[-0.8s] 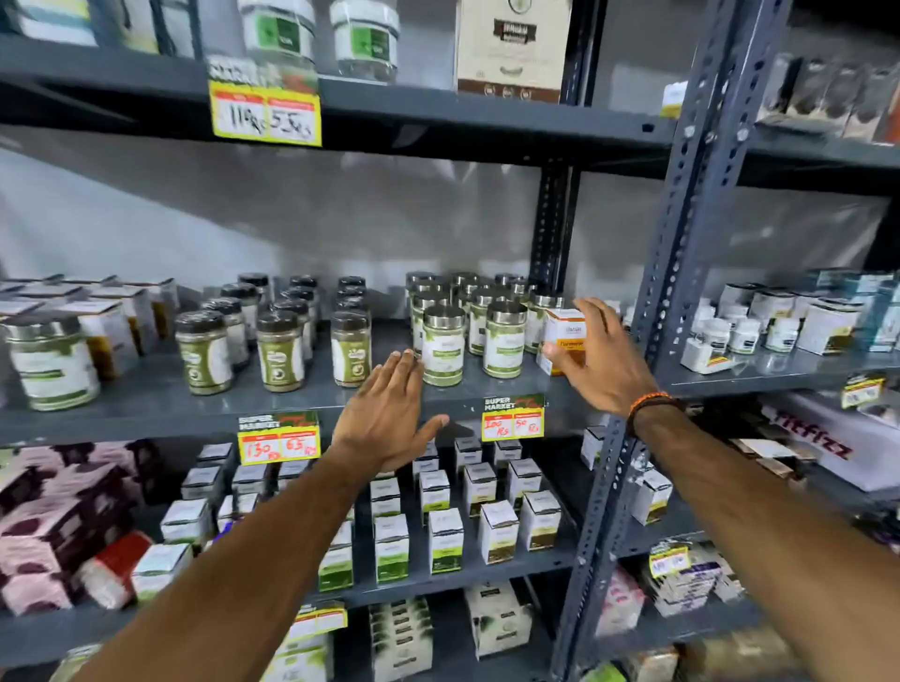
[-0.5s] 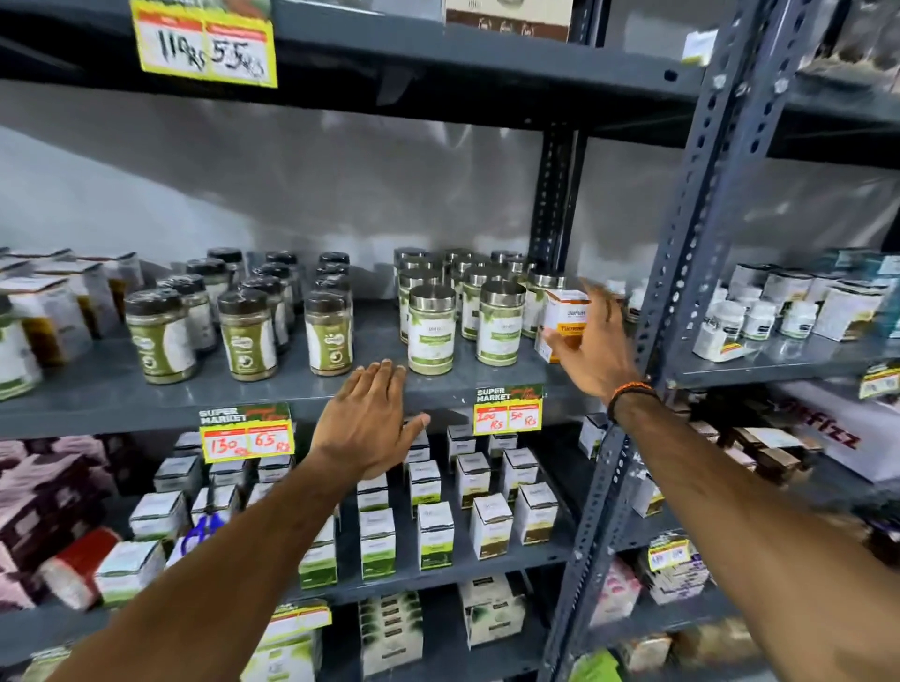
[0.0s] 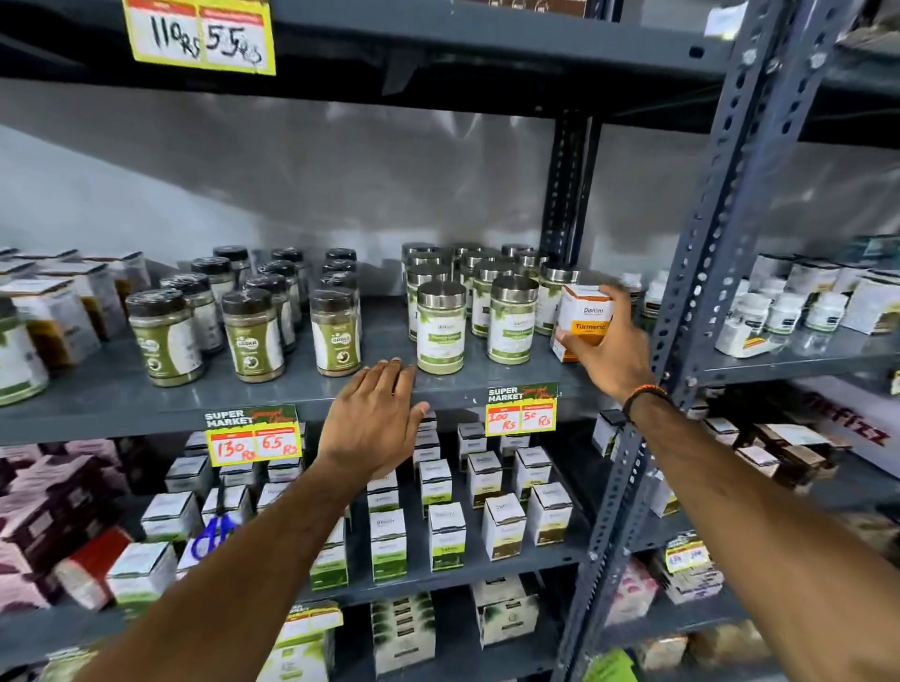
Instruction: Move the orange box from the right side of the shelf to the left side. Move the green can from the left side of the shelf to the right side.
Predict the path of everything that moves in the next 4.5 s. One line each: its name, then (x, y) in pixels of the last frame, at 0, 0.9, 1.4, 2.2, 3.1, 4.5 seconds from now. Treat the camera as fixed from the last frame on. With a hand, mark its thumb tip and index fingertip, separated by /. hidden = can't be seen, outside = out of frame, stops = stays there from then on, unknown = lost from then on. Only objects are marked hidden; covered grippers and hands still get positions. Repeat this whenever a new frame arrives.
orange and white turmeric box: (584, 322) (121, 392) (57, 356) hidden (72, 353) (72, 353)
green can with silver lid: (14, 354) (14, 354) (14, 354) (14, 354) outside (598, 332)
left hand: (422, 402)/(406, 370) outside outside outside outside (424, 400)/(405, 363)
right hand: (561, 335)/(601, 292) (60, 426)/(136, 331) (2, 380)/(67, 310) outside outside (583, 324)/(617, 291)

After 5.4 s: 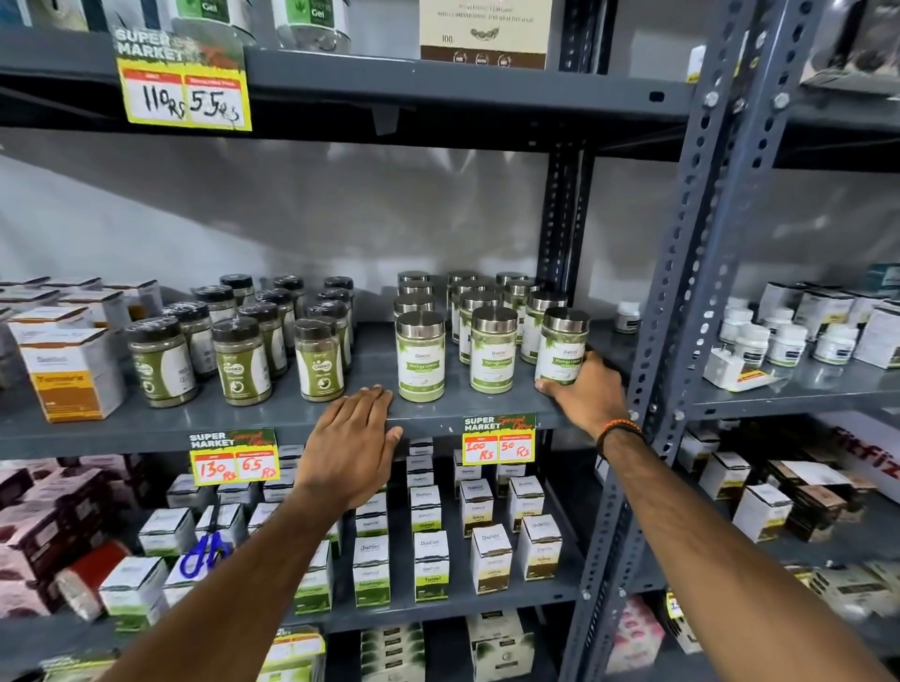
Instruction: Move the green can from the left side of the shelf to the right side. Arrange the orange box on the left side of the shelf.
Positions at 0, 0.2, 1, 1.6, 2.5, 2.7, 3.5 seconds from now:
orange and white turmeric box: (72, 374) (72, 374) (72, 374) (72, 374) (68, 366) (31, 369) outside
left hand: (393, 429)/(382, 398) (394, 428)/(384, 395) (301, 487)/(293, 428) outside outside stops
right hand: (536, 385)/(571, 364) (536, 384)/(568, 363) (478, 401)/(517, 361) (28, 427)/(85, 384) (21, 398)/(103, 375) outside/(65, 385) outside/(13, 413)

